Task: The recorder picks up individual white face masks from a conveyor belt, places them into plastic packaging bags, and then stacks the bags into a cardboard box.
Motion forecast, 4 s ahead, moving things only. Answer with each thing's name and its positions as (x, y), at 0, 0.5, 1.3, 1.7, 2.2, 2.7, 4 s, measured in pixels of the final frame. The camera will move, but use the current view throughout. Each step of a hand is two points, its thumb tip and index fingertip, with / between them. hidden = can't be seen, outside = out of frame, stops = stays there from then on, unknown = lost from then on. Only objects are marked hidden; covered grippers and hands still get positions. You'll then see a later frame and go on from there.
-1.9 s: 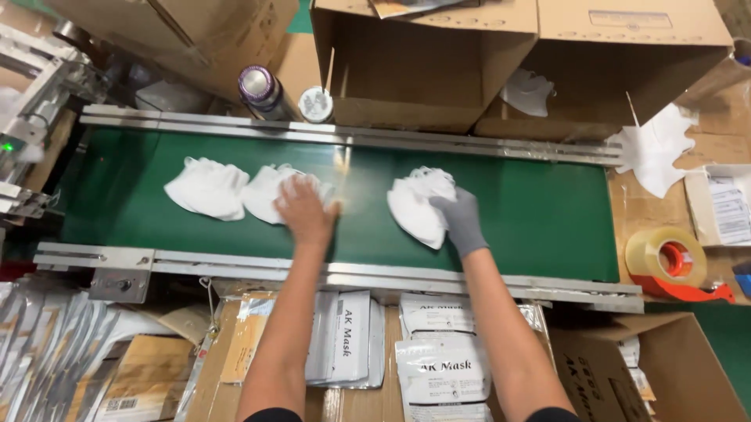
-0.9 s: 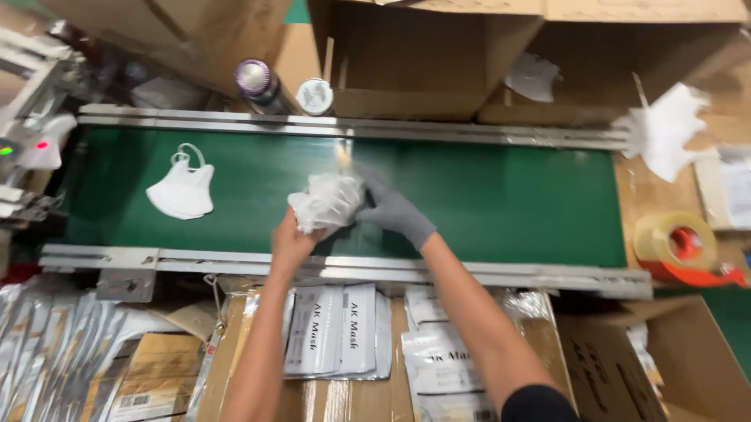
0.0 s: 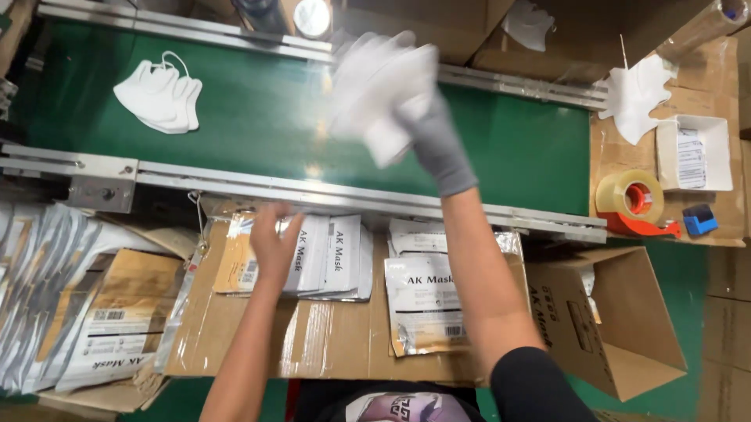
stack of white face masks: (381, 94) (357, 201) (329, 241) (351, 269) hidden hidden hidden
white and orange plastic mask bag: (251, 256) (265, 249) (259, 255) (303, 241) (317, 224) (329, 284) (440, 331)
left hand: (301, 217)/(288, 213) (310, 241)/(301, 242) (306, 248)/(307, 241) (349, 237)/(347, 241) (348, 256)/(370, 254) (306, 237)/(305, 234) (443, 326)/(419, 266)
right hand: (345, 169)/(352, 134) (364, 204)/(362, 183) (349, 235)/(337, 233) (345, 252)/(352, 232) (354, 227)/(355, 210) (348, 281)/(366, 256) (469, 267)/(475, 250)

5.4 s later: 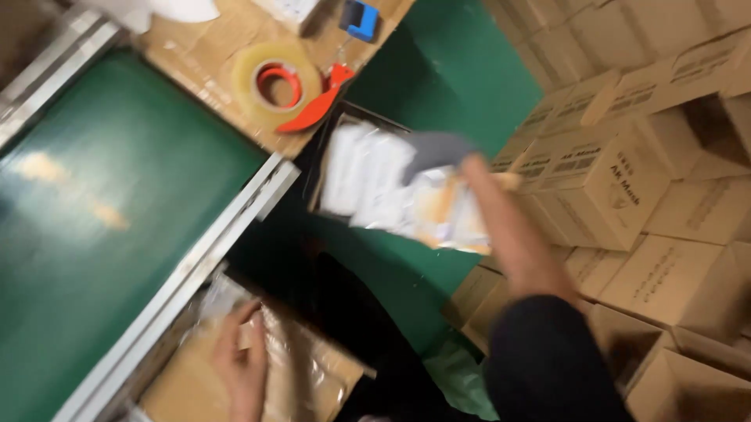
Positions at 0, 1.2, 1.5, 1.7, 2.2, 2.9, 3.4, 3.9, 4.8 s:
pile of filled mask bags: (405, 188) (356, 222) (354, 244) (360, 218) (350, 188) (360, 102) stops
left hand: (260, 316)/(257, 303) (336, 213)/(335, 204) (343, 216)/(337, 206) (340, 218)/(332, 198) (344, 222)/(342, 209) (221, 336)/(218, 322) (249, 390)/(247, 376) outside outside
right hand: (405, 172)/(399, 143) (363, 181)/(365, 179) (356, 201)/(357, 195) (354, 204)/(350, 198) (365, 205)/(369, 205) (446, 270)/(449, 272) (418, 277)/(416, 284) (166, 195)/(174, 179) outside

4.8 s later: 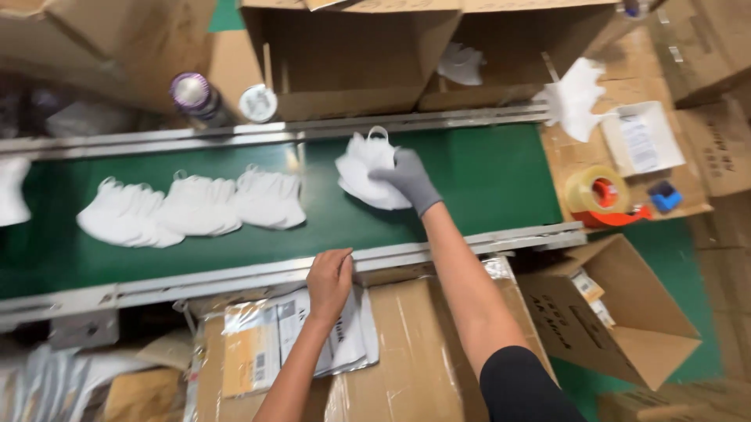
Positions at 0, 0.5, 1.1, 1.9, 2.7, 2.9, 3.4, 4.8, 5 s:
stack of white face masks: (371, 171) (301, 200) (267, 170) (299, 259) (313, 380) (297, 409) outside hidden hidden
white and orange plastic mask bag: (258, 346) (258, 346) (258, 346) (258, 346) (268, 331) (270, 338) (270, 348) (324, 384) (349, 400)
left hand: (348, 258)/(349, 250) (259, 217)/(248, 211) (290, 202)/(277, 188) (312, 247)/(284, 203) (312, 313)/(307, 314) (325, 316)/(316, 321) (313, 322)/(310, 323) (312, 395)/(314, 379) (321, 375)/(320, 367)
right hand: (371, 176)/(372, 164) (311, 198)/(326, 183) (309, 187)/(313, 154) (318, 248)/(305, 207) (348, 280)/(343, 258) (338, 294)/(330, 277) (335, 311)/(326, 297) (352, 364)/(361, 357) (353, 396)/(362, 370)

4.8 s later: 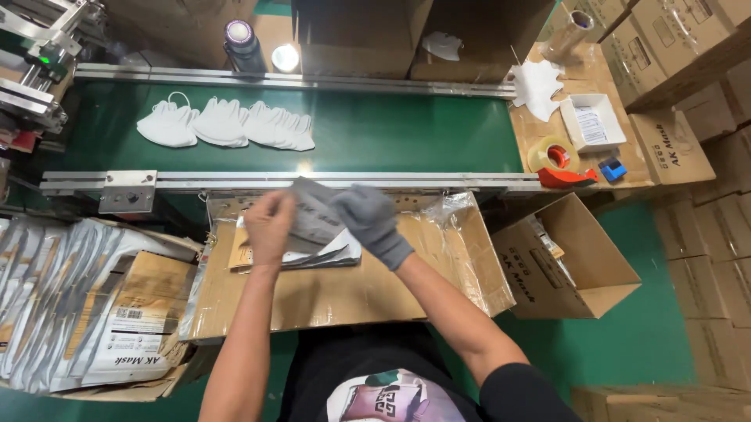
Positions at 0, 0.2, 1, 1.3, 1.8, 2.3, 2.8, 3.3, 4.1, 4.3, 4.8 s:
white and orange plastic mask bag: (310, 215) (327, 233) (365, 227) (394, 237) stops
stack of white face masks: (279, 127) (279, 127) (279, 127) (279, 127) (286, 89) (282, 83) (345, 114) (339, 90) (283, 113) (290, 135) (322, 142)
left hand: (302, 203)/(304, 196) (309, 201)/(309, 200) (307, 211)/(305, 212) (262, 167)/(261, 165) (285, 121)/(270, 109) (293, 130)/(289, 123) (310, 143)/(295, 124) (237, 120)/(232, 119) (282, 133)/(264, 123) (300, 161)/(285, 126) (294, 225)/(289, 232)
right hand: (333, 208)/(340, 206) (331, 219)/(340, 207) (383, 226)/(384, 215) (406, 167)/(412, 170) (293, 104)/(296, 104) (295, 107)/(297, 101) (354, 129)/(364, 118) (328, 119)/(333, 113) (298, 150)/(305, 128) (298, 160)/(301, 127) (330, 156)/(335, 138)

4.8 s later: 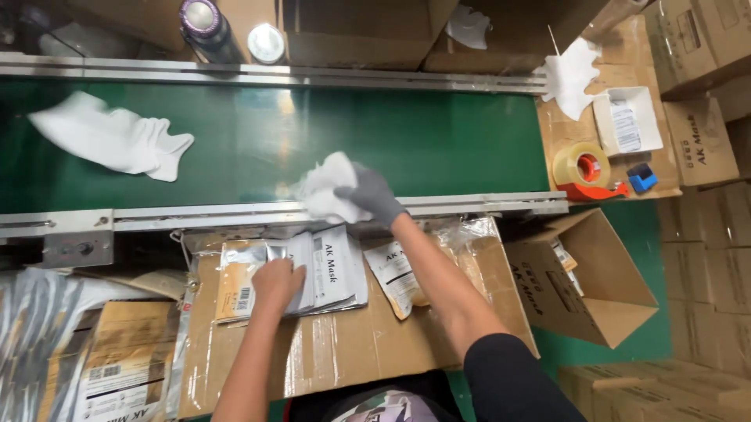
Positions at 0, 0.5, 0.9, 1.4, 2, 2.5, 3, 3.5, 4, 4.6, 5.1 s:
stack of white face masks: (332, 190) (316, 225) (300, 261) (347, 278) hidden hidden hidden hidden hidden hidden hidden
white and orange plastic mask bag: (250, 281) (249, 282) (251, 290) (293, 271) (333, 279) (352, 334) (348, 340) (376, 301) (418, 290) (403, 277) (403, 277)
stack of white face masks: (147, 147) (147, 147) (147, 147) (147, 147) (147, 147) (147, 147) (147, 147) (147, 147) (147, 147) (147, 147) (203, 112)
left hand: (298, 263)/(292, 269) (300, 259)/(293, 262) (299, 281)/(292, 271) (341, 269)/(338, 267) (331, 311)/(333, 308) (328, 297)/(326, 297) (335, 300)/(325, 302) (324, 264)/(328, 267) (394, 274)/(382, 263) (325, 211)/(318, 201) (234, 158)/(224, 151)
right hand: (338, 191)/(342, 166) (325, 227)/(323, 212) (316, 263)/(306, 258) (332, 281)/(333, 249) (350, 281)/(341, 266) (354, 321)/(369, 312) (356, 336)/(356, 324) (399, 328)/(397, 306) (431, 282)/(425, 273) (350, 196)/(355, 196) (230, 137)/(243, 135)

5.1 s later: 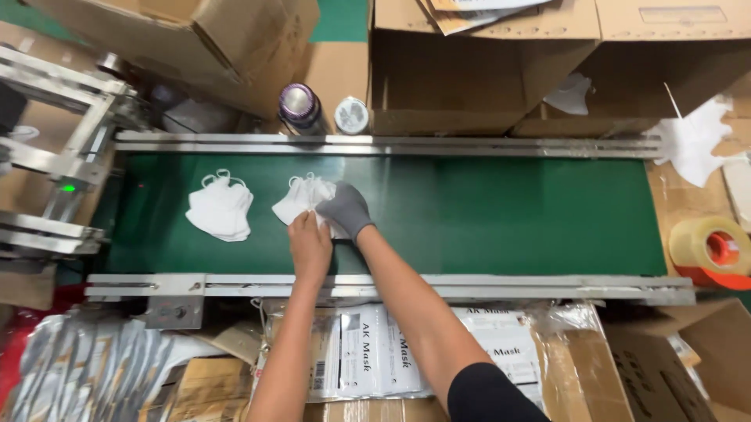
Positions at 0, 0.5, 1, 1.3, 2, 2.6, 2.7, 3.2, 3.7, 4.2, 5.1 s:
stack of white face masks: (307, 202) (386, 219) (372, 203) (444, 246) (457, 261) (461, 261) (461, 258) (424, 210) (384, 190) (384, 248) (425, 295)
left hand: (320, 223)/(312, 215) (351, 221)/(334, 202) (386, 235)/(374, 222) (383, 261)/(356, 237) (377, 252)/(354, 239) (365, 246)/(362, 241) (316, 227)/(304, 220) (421, 231)/(415, 225) (388, 217)/(381, 200) (382, 251)/(363, 226) (360, 344)/(358, 348)
right hand: (318, 202)/(329, 198) (396, 217)/(400, 198) (374, 218)/(375, 196) (448, 241)/(455, 218) (457, 244)/(473, 226) (457, 248)/(475, 229) (456, 250)/(474, 231) (426, 206)/(433, 190) (385, 218)/(398, 182) (409, 257)/(420, 211) (421, 277)/(423, 247)

